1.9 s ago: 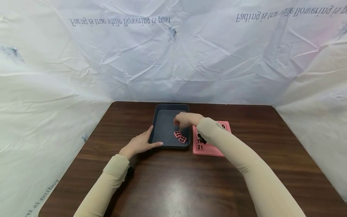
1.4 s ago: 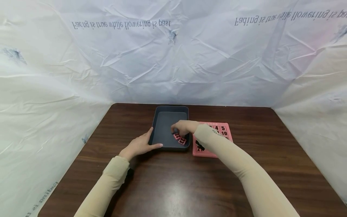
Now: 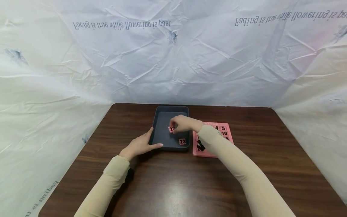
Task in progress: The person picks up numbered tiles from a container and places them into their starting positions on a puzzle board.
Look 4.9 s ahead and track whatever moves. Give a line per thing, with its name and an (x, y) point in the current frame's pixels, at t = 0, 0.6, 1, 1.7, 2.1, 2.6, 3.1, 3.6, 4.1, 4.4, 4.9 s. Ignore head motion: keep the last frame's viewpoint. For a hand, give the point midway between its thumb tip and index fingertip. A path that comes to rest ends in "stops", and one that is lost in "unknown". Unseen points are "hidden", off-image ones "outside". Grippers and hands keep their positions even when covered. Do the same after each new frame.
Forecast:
pink number 22 tile: (171, 129) (200, 131) (210, 148) (207, 149) stops
pink number 23 tile: (182, 142) (182, 142) (182, 142) (182, 142) (182, 142) (182, 142) (182, 142) (170, 135) (170, 135) (173, 129) (200, 129)
right hand: (172, 132) (201, 132) (211, 150) (207, 150) (197, 135) (179, 131) (180, 142) (169, 136) (170, 137) (174, 132) (200, 131)

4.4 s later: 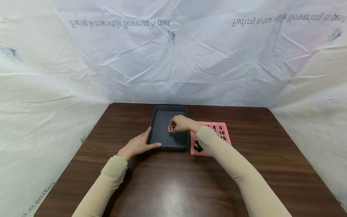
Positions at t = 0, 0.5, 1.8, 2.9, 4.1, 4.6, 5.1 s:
pink number 23 tile: (171, 128) (198, 128) (212, 148) stops
pink number 24 tile: (182, 123) (182, 123) (182, 123) (182, 123) (174, 127) (169, 128) (171, 124)
right hand: (172, 131) (198, 130) (212, 147) (178, 116) (175, 126) (169, 130) (172, 125)

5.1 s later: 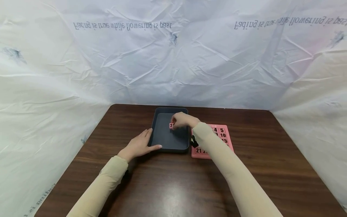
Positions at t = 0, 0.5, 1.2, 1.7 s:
pink number 24 tile: (172, 125) (193, 122) (223, 144) (222, 151)
right hand: (173, 127) (194, 123) (224, 145) (223, 154)

